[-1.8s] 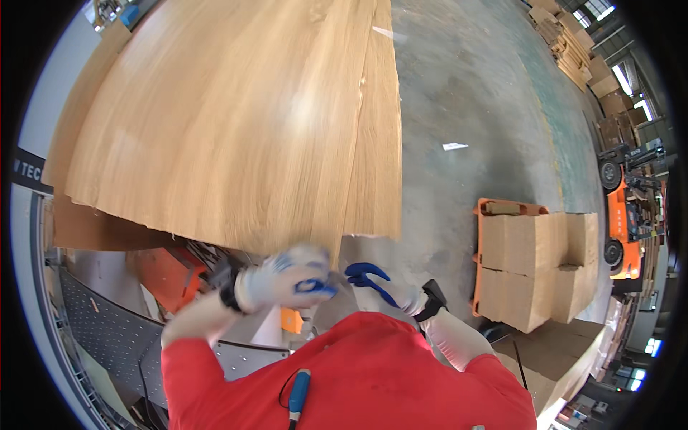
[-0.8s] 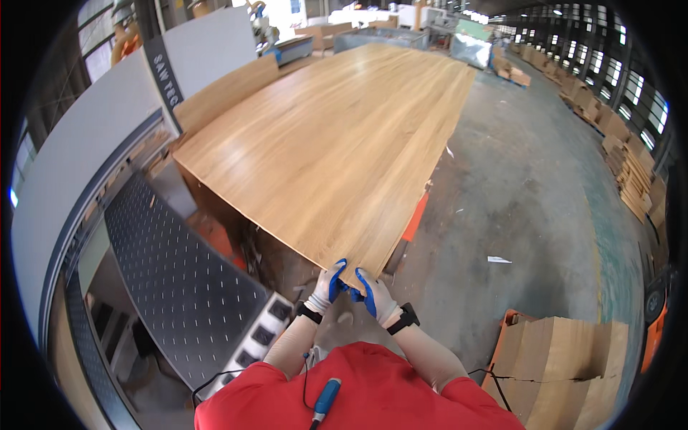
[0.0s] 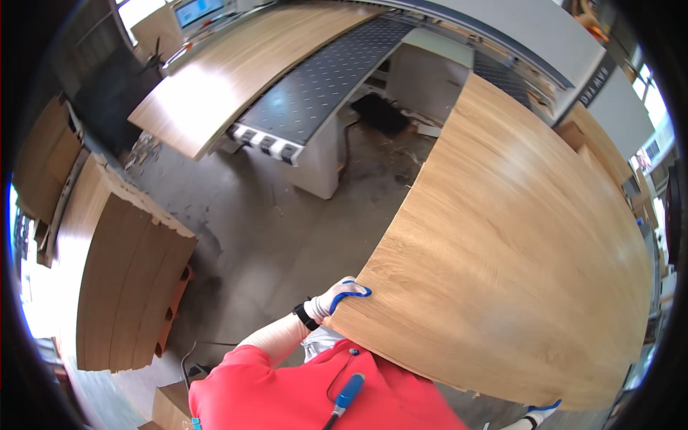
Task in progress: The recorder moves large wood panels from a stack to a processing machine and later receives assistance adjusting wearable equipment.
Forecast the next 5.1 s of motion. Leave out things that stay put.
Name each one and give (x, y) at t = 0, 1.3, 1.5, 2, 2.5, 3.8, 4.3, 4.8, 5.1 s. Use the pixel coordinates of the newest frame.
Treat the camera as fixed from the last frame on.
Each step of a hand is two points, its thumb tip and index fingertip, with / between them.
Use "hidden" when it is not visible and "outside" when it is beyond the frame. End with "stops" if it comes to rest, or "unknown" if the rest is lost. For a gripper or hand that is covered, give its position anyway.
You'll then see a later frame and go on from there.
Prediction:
large oak-grain wood panel: (516, 247) (254, 90) (265, 101) (358, 228) (461, 308) (425, 290) (348, 265) (318, 243) (350, 254)
left hand: (362, 312)/(371, 295) (196, 102)/(200, 103) (210, 94)/(213, 91) (286, 175)/(296, 162) (299, 191)/(308, 173) (304, 347)/(308, 342) (226, 186)/(232, 191) (235, 337)/(242, 340) (258, 379)/(271, 379)
right hand: (560, 406)/(561, 390) (259, 290)/(283, 286) (257, 263)/(269, 257) (250, 292)/(250, 286) outside outside outside/(490, 418) (368, 382)/(360, 372) (344, 397)/(339, 392)

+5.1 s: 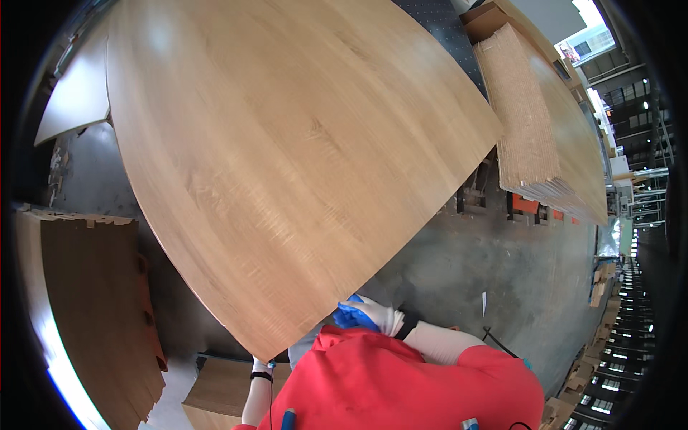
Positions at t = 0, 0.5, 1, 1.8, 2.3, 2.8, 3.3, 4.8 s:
large oak-grain wood panel: (285, 134) (304, 71) (330, 83) hidden (31, 246) hidden (69, 89) (124, 33)
left hand: (253, 337)/(265, 329) (272, 341)/(263, 317) (300, 311)/(289, 291) (111, 237)/(117, 233) (135, 210)/(133, 228) (129, 162)/(131, 181) (93, 183)/(97, 184) (108, 197)/(113, 202)
right hand: (350, 298)/(341, 297) (483, 125)/(496, 124) (468, 96)/(465, 95) (426, 107)/(416, 94) (355, 101)/(345, 109) (289, 88)/(283, 93) (202, 150)/(207, 162) outside

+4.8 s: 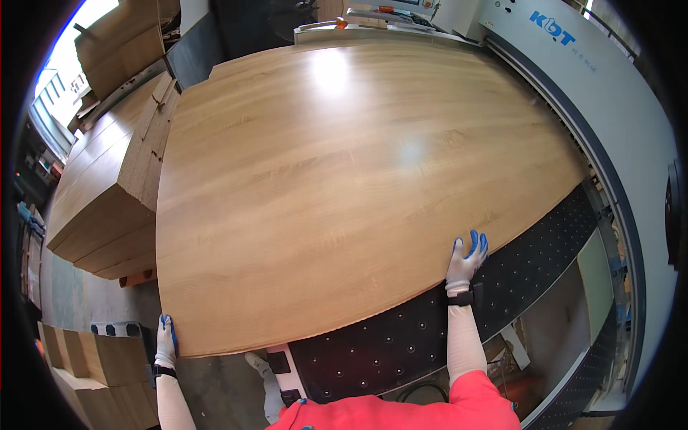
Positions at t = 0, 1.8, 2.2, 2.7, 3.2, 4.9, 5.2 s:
large oak-grain wood panel: (344, 172) (133, 169) (96, 138) stops
left hand: (164, 316)/(170, 310) (176, 429)/outside (173, 382)/(181, 383) (144, 374)/(150, 373) (233, 417)/(235, 409) outside unknown
right hand: (457, 241)/(474, 232) (286, 214)/(297, 197) (259, 197)/(278, 194) (108, 301)/(107, 295) (133, 363)/(136, 359) unknown

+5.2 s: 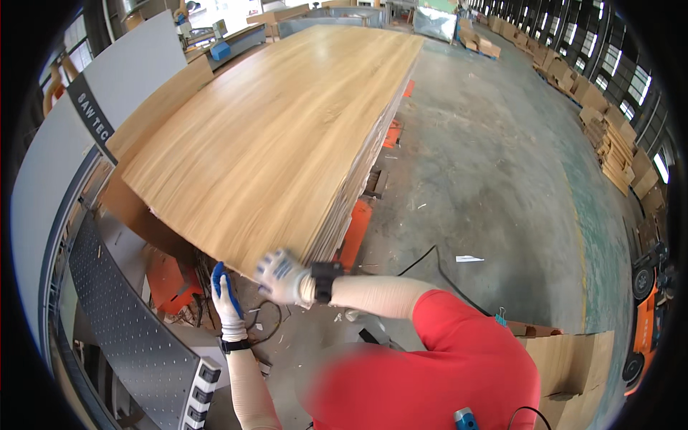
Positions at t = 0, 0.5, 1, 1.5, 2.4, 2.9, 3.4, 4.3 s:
large oak-grain wood panel: (290, 134) (311, 114) (263, 153) (257, 136) (166, 314) (155, 392) outside outside
left hand: (223, 277)/(222, 266) (273, 261)/(252, 241) (364, 239)/(362, 236) (338, 269)/(344, 259) outside unknown
right hand: (265, 290)/(264, 277) (289, 293)/(287, 292) (402, 166)/(401, 173) (372, 199)/(366, 199) outside outside unknown

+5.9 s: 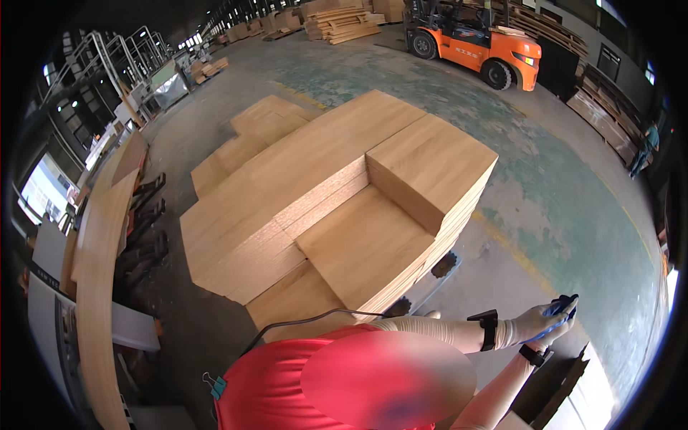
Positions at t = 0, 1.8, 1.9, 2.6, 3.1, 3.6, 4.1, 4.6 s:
pair of blue and white work gloves: hidden (579, 168) (582, 160) (606, 155) (619, 147) (617, 131) (615, 133) (624, 136)
left hand: (564, 320)/(568, 311) (574, 159)/(570, 167) (576, 157)/(573, 164) (608, 150)/(608, 158) (618, 142)/(620, 150) (616, 128)/(615, 130) (612, 132)/(611, 134) (622, 135)/(621, 138)
right hand: (571, 308)/(567, 299) (586, 165)/(584, 163) (592, 156)/(590, 154) (604, 156)/(604, 160) (618, 146)/(616, 145) (618, 133)/(617, 131) (616, 130)/(616, 132) (623, 134)/(624, 138)

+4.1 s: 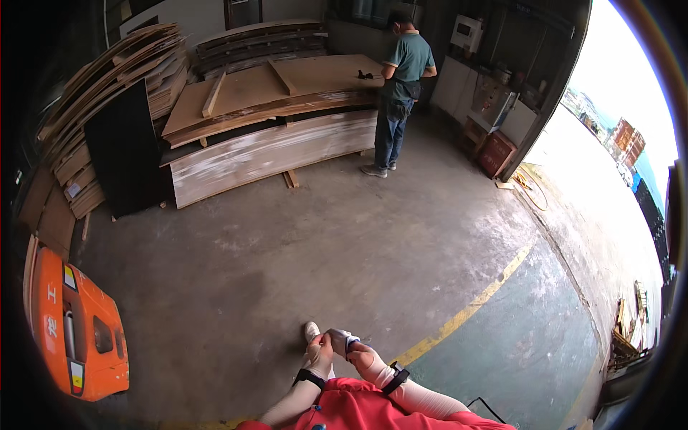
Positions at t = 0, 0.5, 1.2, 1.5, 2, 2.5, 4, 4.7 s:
pair of blue and white work gloves: (342, 342) (372, 255) (374, 197) (374, 177) hidden hidden hidden hidden
left hand: (324, 332)/(325, 333) (361, 257)/(361, 254) (362, 177)/(360, 181) (352, 142)/(352, 148) (281, 167)/(280, 170) (306, 132)/(307, 138) (314, 115)/(314, 119) (370, 96)/(371, 99)
right hand: (348, 355)/(344, 345) (366, 255)/(373, 255) (376, 193)/(369, 197) (374, 179)/(375, 181) (365, 143)/(365, 147) (367, 127)/(368, 129) (360, 125)/(361, 130) (426, 112)/(428, 116)

